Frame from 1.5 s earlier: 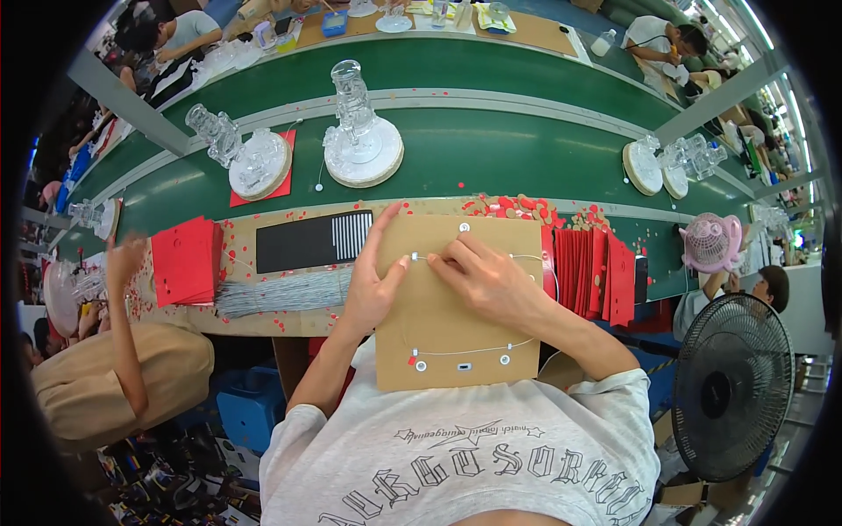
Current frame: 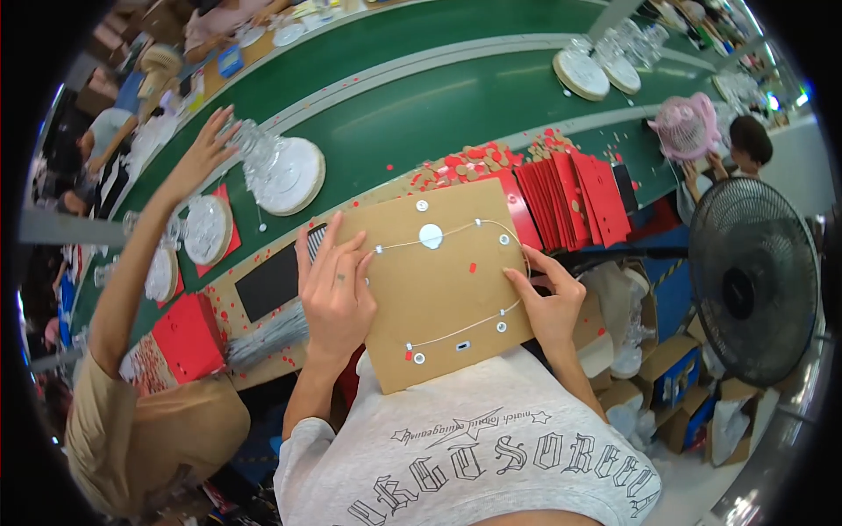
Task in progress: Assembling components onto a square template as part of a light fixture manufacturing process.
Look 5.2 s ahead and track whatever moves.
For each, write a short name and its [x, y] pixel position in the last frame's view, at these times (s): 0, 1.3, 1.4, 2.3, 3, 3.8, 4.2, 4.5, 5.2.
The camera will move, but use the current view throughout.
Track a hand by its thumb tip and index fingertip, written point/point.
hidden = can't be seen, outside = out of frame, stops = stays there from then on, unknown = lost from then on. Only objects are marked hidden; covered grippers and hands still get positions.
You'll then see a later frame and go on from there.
square red and brown card: [438, 283] [422, 262] [419, 259] [391, 297] [408, 306] stops
thin silver tie wire: [528, 267] [496, 258] [494, 253] [363, 321] [374, 254] [367, 266] [371, 258] [384, 258] [384, 259]
left hand: [359, 257]/[363, 255] [346, 238]/[352, 235] [342, 238]/[348, 236] [346, 255]/[327, 235] [360, 265]/[352, 260] [354, 275]/[357, 270] [353, 273]/[351, 269] [375, 278]/[369, 271] [357, 273]/[355, 242]
right hand: [509, 271]/[524, 246] [505, 292]/[503, 262] [502, 292]/[499, 262] [402, 238]/[407, 184] [404, 240]/[381, 243] [386, 260]/[376, 256] [378, 257]/[385, 251] [388, 254]/[390, 245] [399, 261]/[400, 249]

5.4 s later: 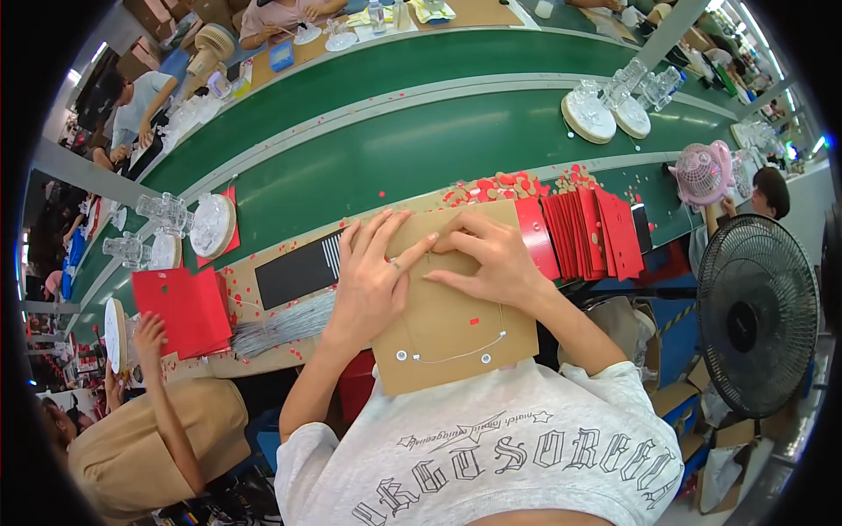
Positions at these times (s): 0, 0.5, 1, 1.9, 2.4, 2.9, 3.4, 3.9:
square red and brown card: [449, 300] [446, 306] [444, 298] [418, 214] [449, 149] [442, 146] stops
clear tower lamp with white base: hidden hidden hidden hidden [474, 116] [441, 123] stops
clear tower lamp with white base: [596, 108] [596, 108] [596, 108] [596, 108] [596, 108] [596, 108] [601, 93] [435, 282]
thin silver tie wire: [434, 250] [429, 264] [422, 258] [405, 148] hidden hidden hidden hidden
left hand: [398, 266]/[432, 235] [402, 285]/[420, 252] [404, 289]/[414, 255] [237, 255]/[234, 236] [303, 311]/[299, 299] [333, 244]/[334, 236] [380, 233]/[384, 225] [392, 293]/[426, 275]
right hand: [435, 268]/[443, 252] [432, 265]/[445, 259] [429, 255]/[443, 223] [457, 230]/[451, 198] [459, 117]/[462, 114] [589, 36]/[605, 21] [606, 96]/[620, 76] [560, 279]/[557, 262]

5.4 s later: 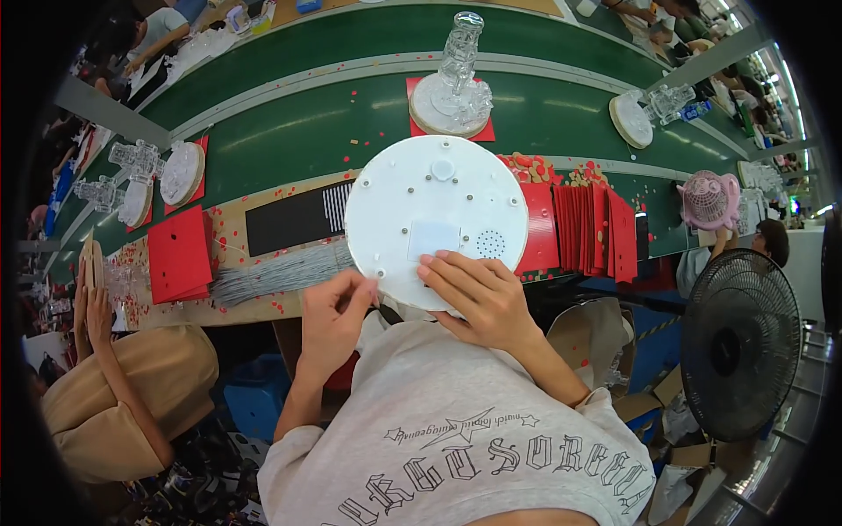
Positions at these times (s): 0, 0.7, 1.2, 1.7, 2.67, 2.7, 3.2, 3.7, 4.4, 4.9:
clear tower lamp with white base: [437, 224] [417, 199] [425, 196] [440, 237] hidden hidden hidden hidden hidden hidden
square red and brown card: hidden [631, 241] [616, 234] [524, 138] [458, 215] [457, 215] [464, 225] [469, 229] [467, 214] [466, 195]
left hand: [373, 283]/[369, 299] [363, 249]/[344, 207] [372, 243]/[351, 205] [399, 254]/[366, 212] [394, 246]/[346, 191] [394, 238]/[339, 178] [403, 208]/[396, 157] [383, 212]/[373, 190] [439, 262]/[460, 199] [494, 254]/[501, 221]
right hand: [440, 307]/[423, 268] [608, 216]/[620, 213] [611, 240]/[612, 243] [610, 184]/[590, 175] [519, 217]/[540, 184] [517, 220]/[538, 185] [516, 214]/[539, 160] [537, 220]/[552, 195] [510, 327]/[522, 330] [381, 265]/[368, 250]

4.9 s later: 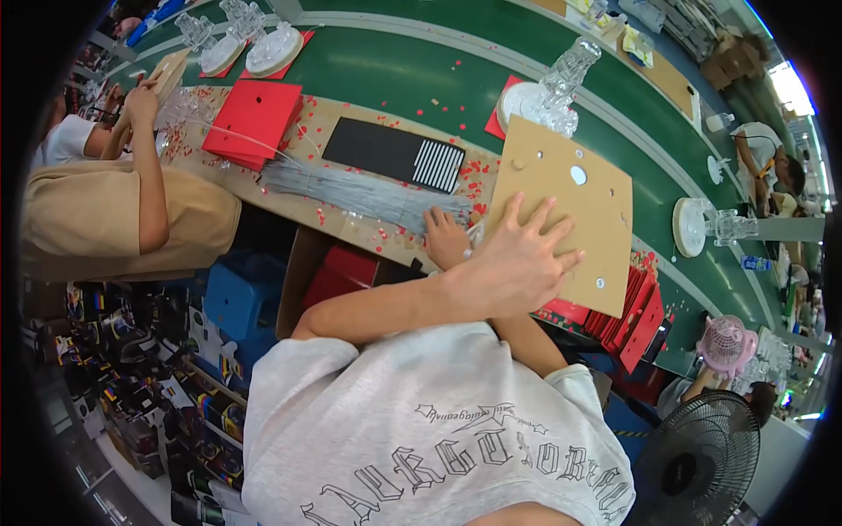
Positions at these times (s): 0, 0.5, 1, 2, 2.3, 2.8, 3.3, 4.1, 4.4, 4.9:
square red and brown card: [563, 213] [563, 217] [565, 225] [566, 221] [564, 221] [566, 226] stops
thin silver tie wire: hidden hidden hidden [655, 349] [663, 342] [680, 327] [684, 341] [666, 372] [679, 347] [679, 343]
left hand: [559, 275]/[578, 251] [552, 274]/[571, 259] [546, 272]/[572, 259] [521, 255]/[577, 261] [521, 264]/[577, 263] [526, 260]/[578, 266] [525, 270]/[577, 280] [539, 280]/[582, 279] [543, 272]/[597, 268] [536, 274]/[589, 276]
right hand: [431, 237]/[427, 216] [432, 244]/[426, 225] [430, 251]/[425, 233] [710, 365]/[711, 355] [642, 314]/[644, 293] [603, 304]/[597, 276] [599, 311]/[598, 282] [591, 316]/[599, 292] [598, 306]/[603, 283] [599, 308]/[602, 282]

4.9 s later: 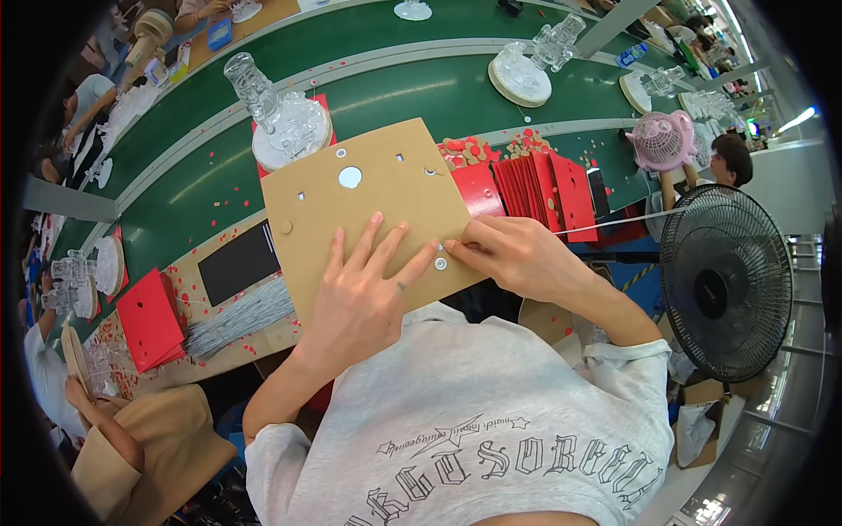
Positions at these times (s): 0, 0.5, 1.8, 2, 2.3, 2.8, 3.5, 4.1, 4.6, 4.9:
square red and brown card: [374, 224] [375, 222] [388, 222] [389, 220] [387, 229] [400, 218] [402, 218] [418, 222] [409, 217] [415, 209]
thin silver tie wire: [599, 225] [584, 216] [566, 200] [569, 204] [533, 193] [511, 202] [509, 209] [545, 237] [533, 228] [542, 232]
left hand: [380, 293]/[432, 249] [381, 295]/[430, 258] [418, 278]/[425, 234] [438, 262]/[439, 243] [442, 252]/[436, 236] [372, 268]/[356, 271] [361, 258]/[310, 211] [382, 280]/[312, 212] [381, 278]/[321, 212] [392, 269]/[353, 201]
right hand: [475, 263]/[454, 240] [474, 261]/[458, 246] [483, 257]/[465, 239] [482, 255]/[472, 242] [458, 293]/[460, 231] [466, 287]/[443, 218] [431, 254]/[399, 247] [447, 281]/[405, 269] [444, 278]/[401, 264] [454, 269]/[410, 253]

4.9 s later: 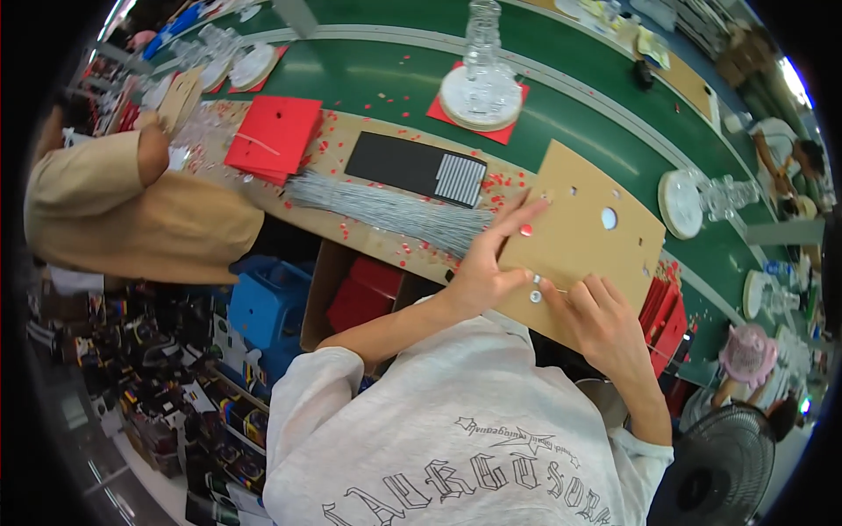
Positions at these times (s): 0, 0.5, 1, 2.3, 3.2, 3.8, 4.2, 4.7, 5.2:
square red and brown card: [584, 250] [578, 241] [581, 238] [579, 258] [575, 279] [576, 282] [572, 281] [575, 274] [572, 273]
thin silver tie wire: [650, 346] [635, 317] [638, 322] [620, 321] [653, 353] [656, 355] [626, 363] stops
left hand: [527, 276]/[546, 201] [515, 268]/[523, 190] [520, 273]/[529, 192] [502, 268]/[499, 274] [551, 310]/[599, 285] [575, 299]/[619, 300] [573, 303]/[621, 268] [584, 290]/[623, 256] [580, 294]/[617, 268]
right hand: [569, 317]/[552, 278] [560, 318]/[549, 278] [554, 304]/[547, 273] [519, 336]/[535, 288] [734, 323]/[741, 294] [739, 324]/[749, 297] [653, 304]/[657, 280] [635, 308]/[639, 284] [635, 309]/[632, 281]

